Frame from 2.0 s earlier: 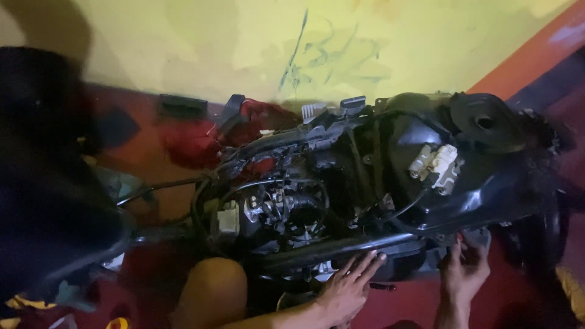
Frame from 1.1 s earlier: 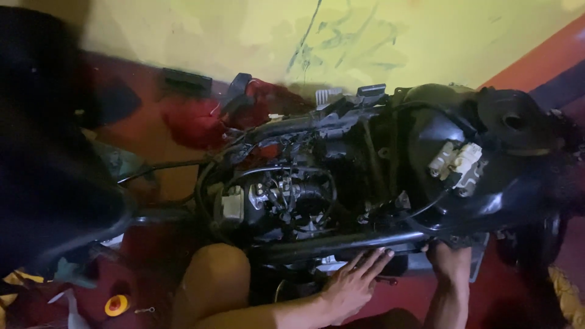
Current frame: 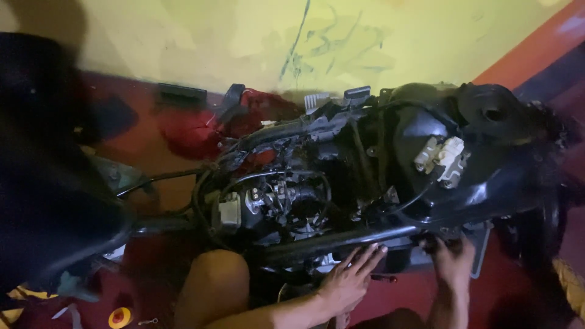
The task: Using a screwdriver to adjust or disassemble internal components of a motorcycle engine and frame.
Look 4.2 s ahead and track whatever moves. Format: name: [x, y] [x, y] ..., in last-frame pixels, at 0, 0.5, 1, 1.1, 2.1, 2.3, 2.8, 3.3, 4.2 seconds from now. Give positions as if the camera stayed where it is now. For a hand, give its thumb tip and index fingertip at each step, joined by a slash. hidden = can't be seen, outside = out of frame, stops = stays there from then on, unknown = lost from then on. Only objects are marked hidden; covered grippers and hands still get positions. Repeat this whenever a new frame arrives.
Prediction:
red-handled brush: hidden [436, 236] hidden hidden [432, 237] [440, 238] [465, 240] [448, 243] [439, 238]
right hand: [431, 236]/[432, 231] [449, 237]/[446, 232] [451, 241]/[449, 235] [438, 238]/[433, 239] [438, 244]/[434, 242] [445, 236]/[440, 233] [453, 234]/[454, 223] [441, 235]/[433, 241] [444, 238]/[432, 240]

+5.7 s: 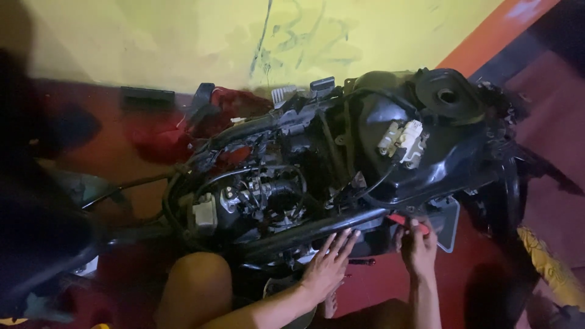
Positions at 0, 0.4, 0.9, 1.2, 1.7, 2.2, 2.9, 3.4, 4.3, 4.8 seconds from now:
red-handled brush: [406, 223] [432, 225] [419, 221] [429, 215] [419, 223] hidden hidden hidden [431, 213] [412, 256]
left hand: [339, 272]/[343, 255] [338, 272]/[343, 255] [346, 276]/[349, 251] [343, 284]/[360, 251] [345, 270]/[357, 243] [346, 271]/[346, 243] [344, 265]/[350, 243] [343, 266]/[351, 244] [338, 261]/[347, 237] [340, 259]/[345, 240]
right hand: [414, 222]/[408, 225] [427, 216]/[424, 208] [413, 217]/[414, 212] [431, 218]/[431, 210] [413, 221]/[421, 207] [406, 224]/[403, 220] [412, 216]/[408, 206] [419, 203]/[412, 201] [438, 214]/[431, 210] [439, 271]/[427, 266]

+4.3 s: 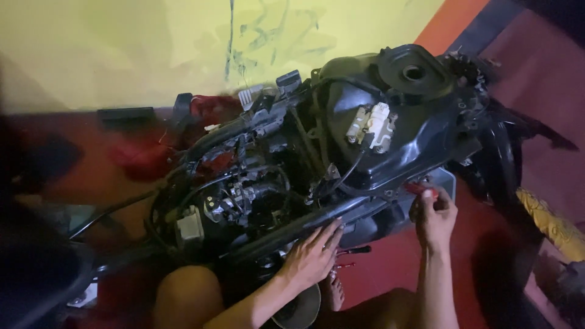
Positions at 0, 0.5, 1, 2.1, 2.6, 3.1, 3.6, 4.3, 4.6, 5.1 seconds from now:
red-handled brush: [420, 190] [406, 237] [393, 246] [429, 218] [425, 218] [432, 216] [424, 217] [415, 211] [416, 216] [419, 214]
right hand: [428, 190]/[420, 188] [434, 248]/[423, 244] [398, 248]/[394, 244] [461, 235]/[458, 222] [458, 224]/[451, 215] [481, 226]/[466, 215] [460, 217]/[450, 214] [412, 212]/[421, 207] [427, 215]/[430, 214] [433, 222]/[443, 215]

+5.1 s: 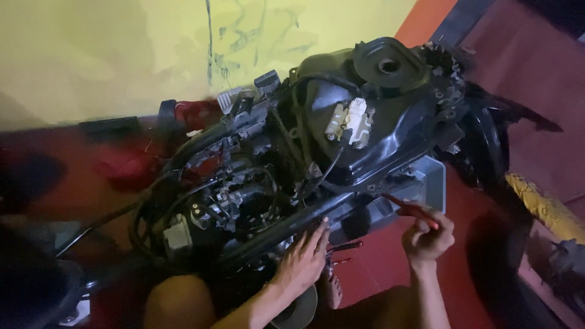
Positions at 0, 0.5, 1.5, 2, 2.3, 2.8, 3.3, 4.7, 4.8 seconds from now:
red-handled brush: [407, 208] [416, 204] [416, 204] [422, 203] [400, 212] [411, 218] [396, 213] stops
right hand: [421, 215]/[430, 208] [438, 215]/[442, 205] [449, 207]/[445, 198] [437, 212]/[448, 204] [402, 215]/[406, 211] [420, 221]/[441, 219] [390, 212]/[389, 202] [396, 222]/[393, 211] [396, 211]/[394, 205]

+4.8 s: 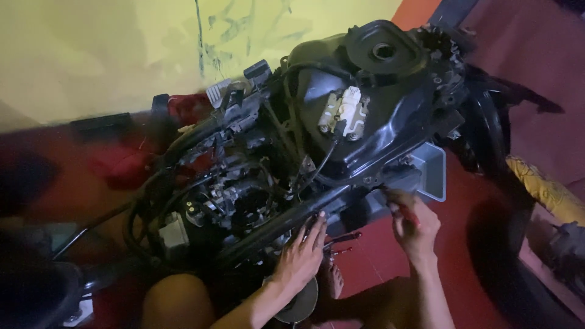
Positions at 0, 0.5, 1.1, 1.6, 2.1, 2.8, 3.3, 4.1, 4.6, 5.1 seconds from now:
red-handled brush: [399, 207] [396, 198] [396, 202] [397, 204] [395, 204] [401, 196] [414, 211] [388, 219] [395, 209] [387, 209]
right hand: [395, 203]/[393, 198] [390, 201]/[386, 187] [397, 203]/[394, 195] [391, 207]/[388, 193] [389, 209]/[386, 191] [398, 202]/[393, 188] [419, 205]/[414, 210] [373, 196]/[383, 170] [386, 194]/[397, 172] [379, 194]/[378, 196]

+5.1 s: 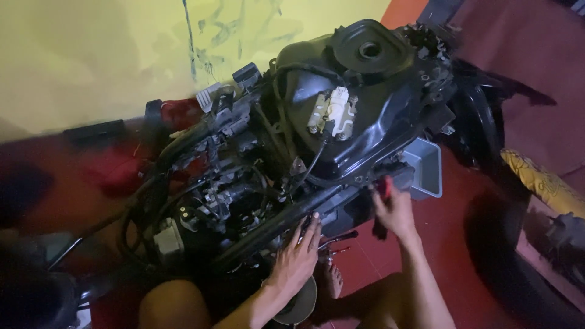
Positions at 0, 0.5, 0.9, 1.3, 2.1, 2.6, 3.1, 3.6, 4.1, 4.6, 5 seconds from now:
red-handled brush: [383, 207] [381, 212] [390, 207] [414, 198] [374, 216] [371, 233] [359, 209] [411, 192] [396, 202] [408, 189] [390, 190]
left hand: [308, 251]/[317, 222] [310, 250]/[317, 224] [304, 250]/[316, 223] [301, 251]/[318, 222] [304, 249]/[317, 221] [305, 249]/[315, 221] [300, 249]/[315, 223] [314, 250]/[317, 223] [316, 254]/[315, 224] [321, 274]/[316, 242] [314, 276]/[318, 253]
right hand: [374, 192]/[373, 194] [369, 194]/[368, 176] [384, 192]/[388, 195] [402, 202]/[398, 194] [371, 223]/[361, 204] [363, 240]/[355, 221] [350, 210]/[353, 199] [412, 205]/[412, 191] [397, 219]/[397, 202] [406, 197]/[409, 187] [390, 196]/[391, 188]

